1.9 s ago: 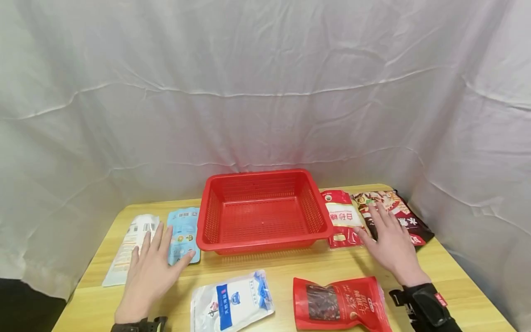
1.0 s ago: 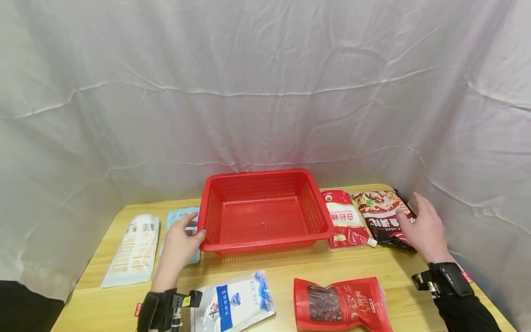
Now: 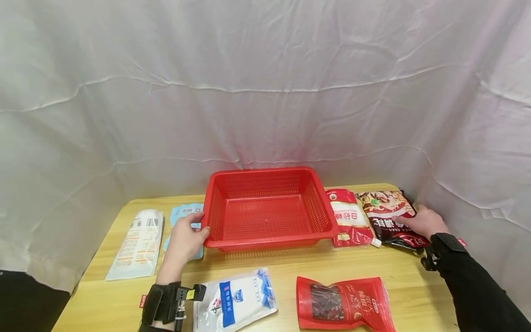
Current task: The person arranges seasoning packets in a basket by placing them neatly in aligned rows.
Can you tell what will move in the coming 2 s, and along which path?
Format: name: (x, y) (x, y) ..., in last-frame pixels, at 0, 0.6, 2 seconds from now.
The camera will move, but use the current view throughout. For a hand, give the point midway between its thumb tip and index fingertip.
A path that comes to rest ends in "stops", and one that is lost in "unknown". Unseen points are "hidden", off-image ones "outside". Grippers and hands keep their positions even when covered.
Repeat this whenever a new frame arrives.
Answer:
dark red and black fish seasoning packet: (392, 219) (390, 216) (409, 200)
right hand: (408, 214) (405, 221) (423, 193)

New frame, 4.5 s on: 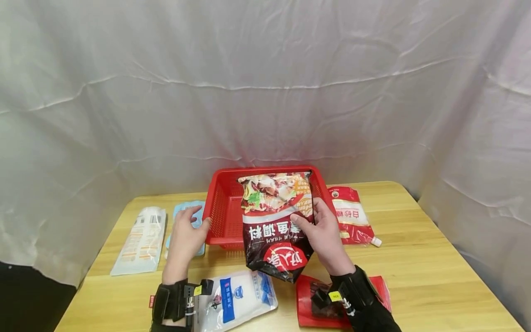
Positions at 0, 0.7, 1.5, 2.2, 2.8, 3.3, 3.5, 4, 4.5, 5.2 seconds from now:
dark red and black fish seasoning packet: (278, 222) (275, 223) (269, 228) (262, 217) (259, 198) (261, 199) (263, 199) (270, 197) (278, 205) (277, 210)
left hand: (206, 212) (243, 197) (251, 204) (239, 196) (232, 191) (236, 194) (237, 194) (234, 189) (228, 197) (241, 204)
right hand: (297, 208) (296, 210) (290, 214) (300, 202) (299, 203) (291, 211) (293, 211) (303, 207) (311, 207) (315, 203)

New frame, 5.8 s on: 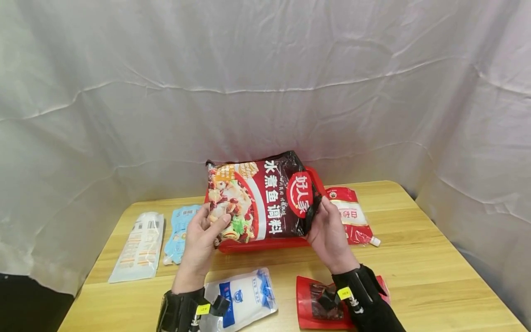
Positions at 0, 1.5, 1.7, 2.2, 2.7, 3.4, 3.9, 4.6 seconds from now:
dark red and black fish seasoning packet: (261, 200) (276, 196) (277, 197) (275, 204) (272, 200) (274, 200) (282, 198) (274, 209)
left hand: (227, 207) (247, 213) (247, 213) (241, 211) (237, 208) (243, 212) (241, 216) (247, 219)
right hand: (314, 192) (296, 208) (298, 208) (298, 211) (297, 209) (292, 209) (300, 206) (294, 215)

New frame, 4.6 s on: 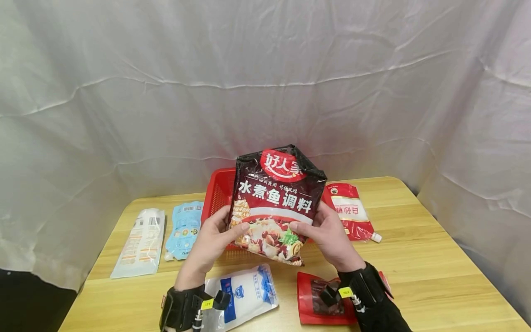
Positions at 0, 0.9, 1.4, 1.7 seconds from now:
dark red and black fish seasoning packet: (275, 205) (282, 222) (282, 219) (286, 204)
right hand: (295, 210) (309, 209) (306, 209) (309, 196)

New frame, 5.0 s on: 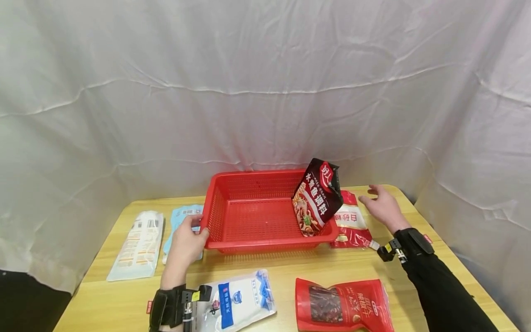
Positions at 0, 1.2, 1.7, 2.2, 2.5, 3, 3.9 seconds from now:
red and white sugar pouch with spout: (348, 218) (350, 218) (355, 219) (362, 218) (366, 215) (372, 209) (361, 211)
right hand: (367, 190) (353, 206) (365, 202) (375, 200) (380, 196) (391, 190) (383, 190)

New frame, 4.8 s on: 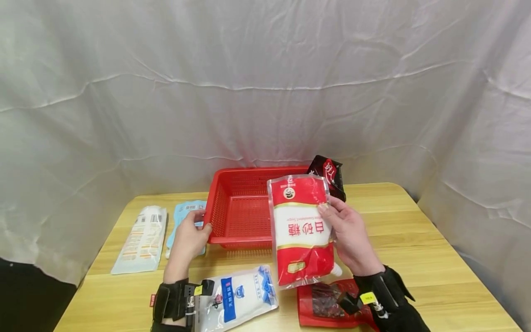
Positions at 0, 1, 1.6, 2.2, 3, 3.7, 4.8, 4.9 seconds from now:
red and white sugar pouch with spout: (301, 230) (275, 245) (268, 253) (265, 256) (260, 247) (251, 229) (255, 218) (255, 218)
left hand: (209, 217) (225, 203) (251, 212) (250, 215) (240, 213) (224, 204) (220, 200) (220, 200)
right hand: (323, 200) (294, 211) (284, 218) (280, 222) (281, 221) (278, 223) stops

